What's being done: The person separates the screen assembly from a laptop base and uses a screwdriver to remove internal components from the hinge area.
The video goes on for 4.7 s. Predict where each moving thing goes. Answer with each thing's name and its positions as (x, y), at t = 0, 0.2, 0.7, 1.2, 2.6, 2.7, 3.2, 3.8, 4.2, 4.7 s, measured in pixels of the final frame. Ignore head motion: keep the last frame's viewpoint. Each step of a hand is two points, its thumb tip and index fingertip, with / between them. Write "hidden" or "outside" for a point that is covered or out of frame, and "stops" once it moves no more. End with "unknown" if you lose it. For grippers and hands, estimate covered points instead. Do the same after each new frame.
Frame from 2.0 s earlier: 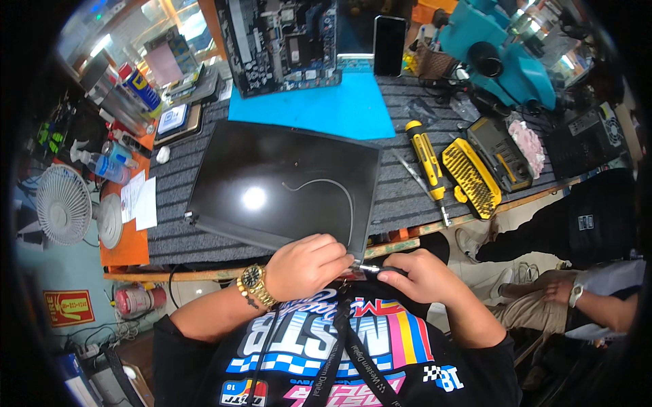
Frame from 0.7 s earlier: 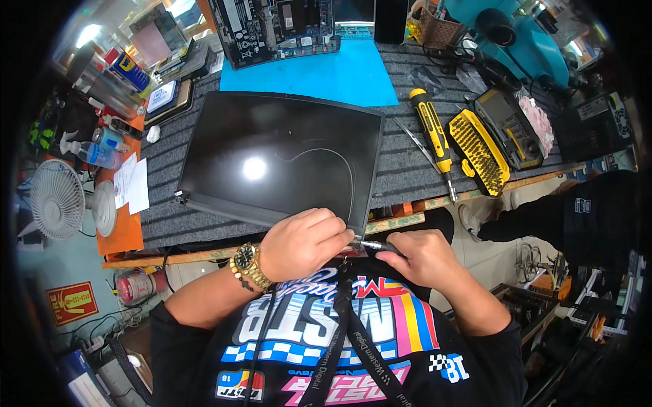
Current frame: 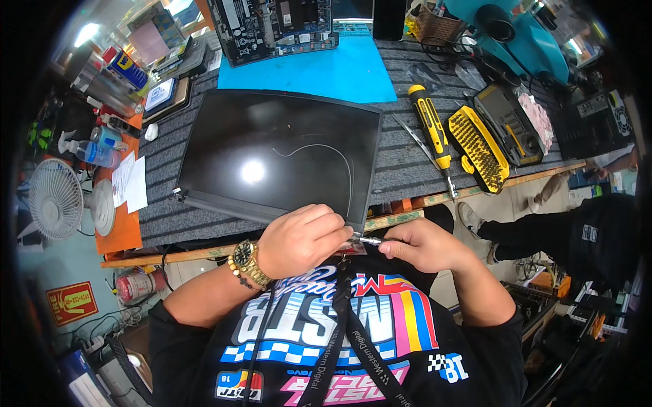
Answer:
black-handled socket screwdriver: (385, 243) (384, 243) (383, 244) (384, 245) (373, 245) (372, 243) (371, 223) (372, 244) (373, 252) (390, 245)
right hand: (379, 250)/(390, 257) (378, 253)/(390, 256) (379, 256)/(392, 251) (377, 256)/(392, 243) (356, 252)/(362, 239) (356, 249)/(364, 237) (357, 231)/(367, 235) (362, 248)/(364, 238) (364, 255)/(363, 238) (391, 254)/(386, 244)

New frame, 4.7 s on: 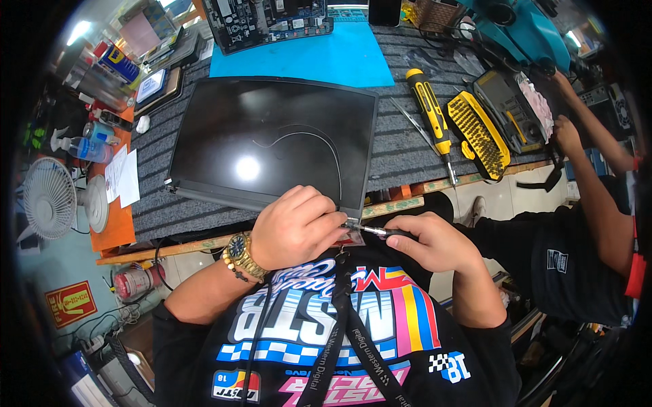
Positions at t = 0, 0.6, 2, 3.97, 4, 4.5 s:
black-handled socket screwdriver: (389, 233) (383, 231) (380, 234) (375, 239) stops
right hand: (389, 243)/(385, 232) (381, 236)/(382, 234) (372, 246)/(385, 242) (365, 250)/(384, 244) (365, 250)/(384, 243) (372, 240)/(378, 244)

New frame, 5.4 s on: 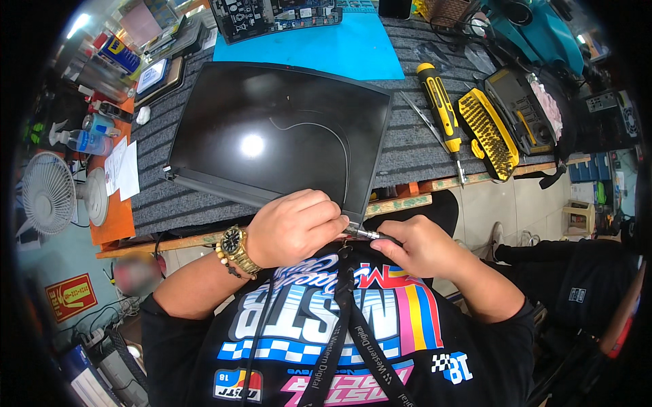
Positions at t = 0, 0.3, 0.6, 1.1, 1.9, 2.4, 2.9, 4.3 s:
left hand: (337, 238)/(346, 222) (337, 238)/(346, 222) (336, 235)/(342, 221) (336, 230)/(342, 222) (338, 237)/(342, 221) (336, 231)/(344, 218) (342, 223)/(343, 213) (338, 221)/(339, 215)
right hand: (372, 248)/(387, 246) (372, 249)/(389, 242) (372, 247)/(391, 241) (375, 236)/(387, 258) (370, 247)/(387, 244) (371, 243)/(389, 235) (381, 233)/(386, 230) (355, 224)/(360, 216)

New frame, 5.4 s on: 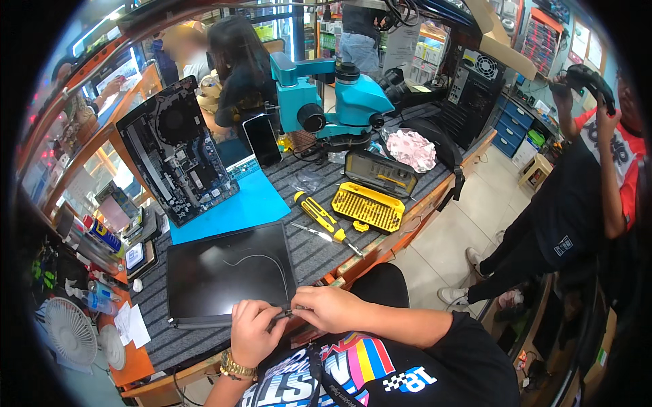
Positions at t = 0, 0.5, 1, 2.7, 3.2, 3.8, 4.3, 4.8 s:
black laptop screen assembly: (230, 278) (229, 275) (228, 278) (227, 283) (228, 282) (227, 282) (226, 282) (209, 276)
black-handled socket screwdriver: hidden hidden hidden (323, 297) (325, 310) (326, 311) (323, 310) (311, 271)
right hand: (295, 315)/(297, 308) (296, 307)/(304, 304) (307, 319)/(309, 313) (311, 304)/(311, 299) (313, 311)/(311, 308) (312, 312)/(311, 309) (310, 312)/(308, 308) (285, 279)/(291, 275)

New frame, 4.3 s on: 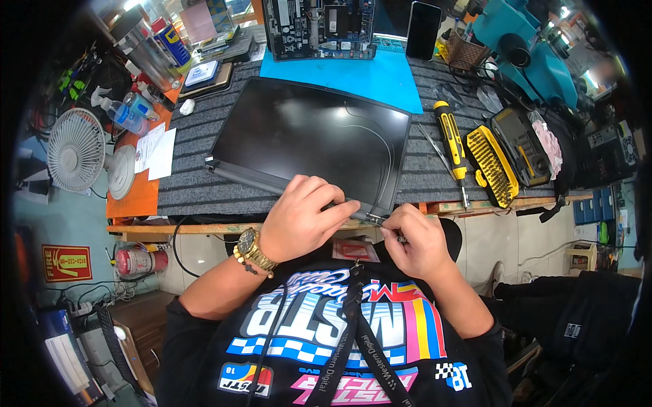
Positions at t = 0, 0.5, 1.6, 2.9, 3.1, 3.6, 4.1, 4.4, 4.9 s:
black laptop screen assembly: (310, 144) (309, 126) (285, 127) (262, 141) (262, 141) (261, 141) (282, 140) (312, 151) (315, 155)
black-handled socket screwdriver: (401, 238) (444, 197) (414, 214) (385, 247) (387, 246) (389, 247) (412, 244) (418, 256) (402, 252)
left hand: (342, 218)/(352, 207) (339, 184)/(367, 158) (287, 188)/(275, 167) (287, 206)/(283, 180) (288, 197)/(282, 183) (286, 196)/(281, 181) (308, 211)/(321, 194) (350, 231)/(365, 221) (355, 236)/(363, 222)
right hand: (385, 231)/(389, 227) (408, 185)/(418, 186) (342, 206)/(348, 160) (304, 223)/(309, 222) (305, 222)/(309, 221) (306, 224)/(311, 222) (349, 230)/(356, 227) (390, 249)/(392, 245) (383, 245)/(387, 241)

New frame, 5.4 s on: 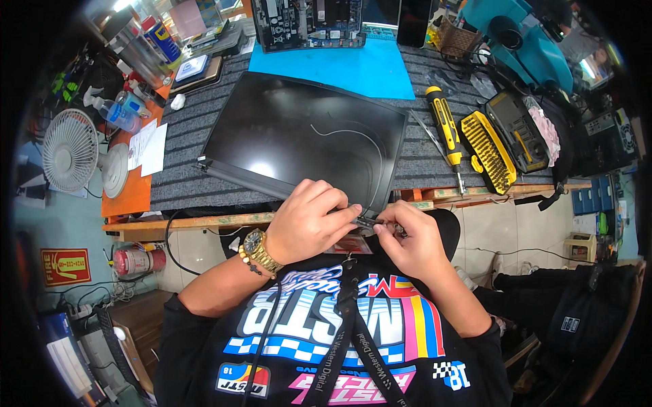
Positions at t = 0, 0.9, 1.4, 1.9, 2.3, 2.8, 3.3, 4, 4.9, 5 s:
black-handled socket screwdriver: (399, 231) (404, 235) (402, 235) (396, 234) (399, 233) (399, 232) (402, 233) (401, 234) (402, 215) (402, 215)
left hand: (348, 226)/(355, 211) (358, 231)/(358, 219) (357, 231)/(359, 221) (357, 229)/(361, 221) (355, 230)/(363, 220) (355, 231)/(366, 219) (355, 231)/(366, 219) (357, 231)/(369, 216) (361, 213)/(371, 199) (362, 212)/(372, 199)
right hand: (378, 225)/(383, 222) (405, 243)/(398, 236) (396, 240)/(394, 237) (391, 236)/(398, 245) (393, 239)/(394, 236) (394, 238)/(402, 245) (392, 242)/(407, 243) (397, 239)/(406, 246) (397, 222)/(404, 225) (398, 223)/(404, 224)

